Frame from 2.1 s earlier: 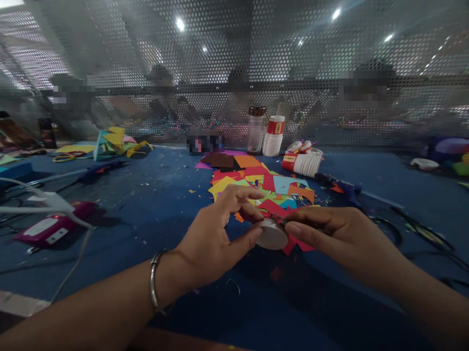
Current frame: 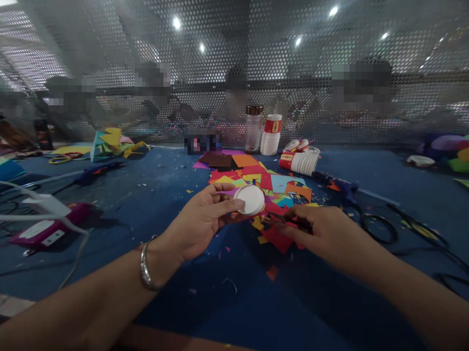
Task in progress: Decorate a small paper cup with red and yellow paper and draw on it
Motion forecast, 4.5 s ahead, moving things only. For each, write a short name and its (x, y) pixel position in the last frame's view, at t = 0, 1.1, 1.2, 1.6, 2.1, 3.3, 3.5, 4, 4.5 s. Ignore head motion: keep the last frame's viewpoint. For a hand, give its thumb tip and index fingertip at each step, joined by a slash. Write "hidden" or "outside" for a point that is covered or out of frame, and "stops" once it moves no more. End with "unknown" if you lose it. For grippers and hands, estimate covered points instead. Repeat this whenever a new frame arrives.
small white paper cup base with red paper circle: (249, 201) (250, 201) (250, 201) (252, 199) (256, 211) (267, 243) (270, 241) (273, 248) (272, 246)
red paper sheet with cutouts: (281, 234) (281, 231) (280, 230) (282, 209) (281, 203) (276, 196) stops
left hand: (246, 202)/(236, 188) (253, 198)/(242, 196) (253, 194)/(243, 196) (252, 195)/(244, 197) (266, 203)/(255, 200) (264, 222)/(278, 229) (263, 221)/(277, 223) (274, 246)/(269, 225) (271, 243)/(265, 221)
right hand: (279, 225)/(288, 232) (276, 224)/(287, 231) (279, 231)/(284, 233) (281, 237)/(279, 233) (292, 219)/(284, 224) (282, 233)/(284, 237) (281, 232)/(284, 236) (280, 235)/(284, 240) (278, 232)/(283, 237)

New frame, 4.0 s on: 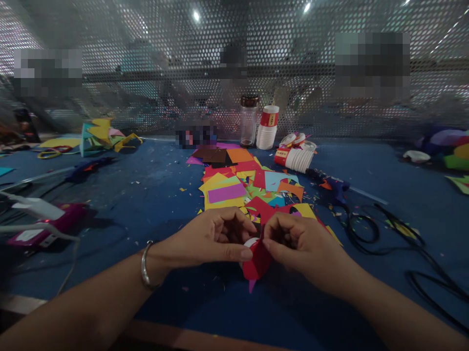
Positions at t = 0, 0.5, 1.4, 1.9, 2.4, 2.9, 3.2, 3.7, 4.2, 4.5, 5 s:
small white paper cup base with red paper circle: (256, 258) (255, 257) (257, 257) (257, 245) (256, 245) (254, 247) (250, 238) (248, 236) (251, 228) (254, 226) (256, 233)
left hand: (255, 259)/(254, 235) (253, 256)/(250, 232) (249, 253)/(260, 237) (252, 246)/(254, 230) (254, 243)/(250, 229) (259, 232)/(247, 235) (252, 220)/(241, 225) (250, 218)/(237, 220) (249, 217)/(247, 216) (252, 223)/(248, 217) (254, 231)/(246, 223)
right hand: (264, 245)/(268, 249) (261, 243)/(266, 246) (260, 246)/(269, 249) (266, 226)/(267, 229) (263, 224)/(265, 233) (258, 228)/(263, 236) (259, 224)/(265, 234) (259, 225)/(265, 234) (266, 217)/(271, 229) (271, 215)/(271, 220) (268, 219)/(271, 227)

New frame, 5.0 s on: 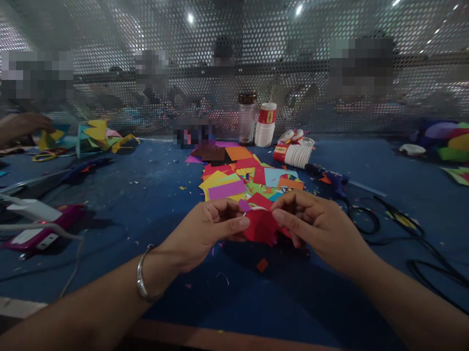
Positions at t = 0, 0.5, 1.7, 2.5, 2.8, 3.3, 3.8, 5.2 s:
small white paper cup base with red paper circle: (259, 225) (261, 231) (251, 218) (254, 224) (254, 225) (255, 231) (256, 236) (257, 218)
left hand: (258, 222)/(249, 216) (259, 221)/(249, 215) (256, 237)/(255, 201) (256, 239)/(259, 211) (258, 240)/(258, 215) (256, 245)/(256, 220) (264, 255)/(260, 223) (267, 246)/(260, 203)
right hand: (271, 210)/(274, 219) (274, 216)/(279, 227) (258, 233)/(263, 240) (267, 234)/(269, 246) (268, 235)/(273, 249) (266, 238)/(267, 245) (269, 239)/(265, 247) (269, 212)/(270, 218)

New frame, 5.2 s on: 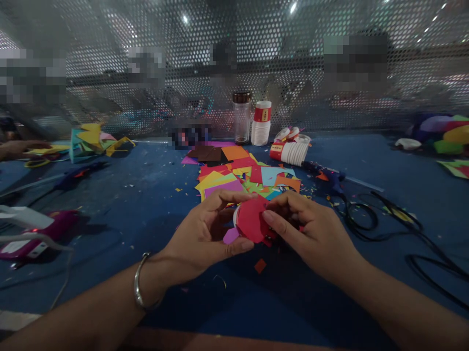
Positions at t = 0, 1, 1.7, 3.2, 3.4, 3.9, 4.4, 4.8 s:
small white paper cup base with red paper circle: (251, 218) (238, 207) (220, 192) (230, 200) (230, 200) (234, 200) (237, 209) (238, 210)
dark blue hot glue gun: (328, 175) (328, 175) (328, 175) hidden (326, 159) (289, 174) (285, 178) (287, 177)
red paper sheet with cutouts: (268, 205) (268, 205) (270, 214) (282, 219) stops
left hand: (261, 248)/(253, 203) (243, 222)/(237, 187) (224, 202)/(213, 175) (230, 210)/(218, 199) (230, 209)/(219, 198) (236, 208)/(223, 197) (240, 215)/(226, 206) (240, 215)/(225, 205)
right hand: (263, 212)/(265, 218) (296, 184)/(302, 192) (276, 238)/(284, 241) unknown

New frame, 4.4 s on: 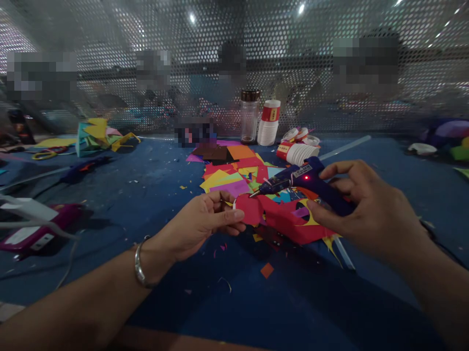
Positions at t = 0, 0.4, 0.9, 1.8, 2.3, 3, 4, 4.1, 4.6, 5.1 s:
small white paper cup base with red paper circle: (248, 210) (248, 210) (248, 210) (248, 209) (244, 202) (241, 194) (240, 196) (240, 196) (238, 189) (238, 190)
dark blue hot glue gun: (306, 178) (307, 178) (308, 176) (310, 177) (318, 172) (317, 173) (313, 174) (312, 175) (324, 168) (364, 165)
left hand: (251, 216)/(234, 206) (251, 216)/(234, 205) (253, 216)/(235, 204) (254, 216)/(235, 207) (251, 207)/(230, 197) (244, 200)/(226, 193) (247, 200)/(226, 194) (248, 200)/(226, 194) (243, 196)/(223, 191) (240, 195)/(222, 193)
right hand: (308, 202)/(322, 182) (309, 202)/(322, 183) (312, 200)/(323, 183) (310, 202)/(322, 183) (314, 199)/(329, 180) (315, 201)/(327, 181) (315, 199)/(323, 182) (314, 200)/(323, 183) (322, 191)/(337, 176) (361, 172)/(380, 174)

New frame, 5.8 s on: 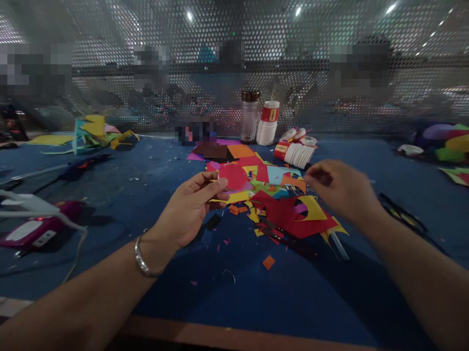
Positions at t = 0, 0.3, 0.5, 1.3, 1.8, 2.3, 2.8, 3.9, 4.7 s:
small white paper cup base with red paper circle: (232, 177) (220, 168) (220, 168) (233, 181) (244, 191) (245, 197) (246, 210) (247, 215) (248, 215)
dark blue hot glue gun: (340, 171) (330, 175) stops
tiny yellow paper piece: hidden hidden hidden hidden (259, 200) (259, 198) (258, 207) (259, 211) (260, 210)
left hand: (234, 180)/(220, 178) (224, 171)/(211, 172) (224, 171)/(211, 172) (233, 177)/(226, 178) (246, 191)/(241, 185) (245, 195)/(241, 189) (250, 203)/(249, 205) (250, 206)/(251, 209) (251, 205)/(250, 210)
right hand: (304, 178)/(308, 182) (259, 202)/(254, 203) (250, 202)/(251, 202) (259, 189)/(260, 197) (252, 198)/(263, 202) (257, 198)/(262, 199) (256, 212)/(259, 198) (259, 216)/(258, 207) (257, 213)/(256, 205)

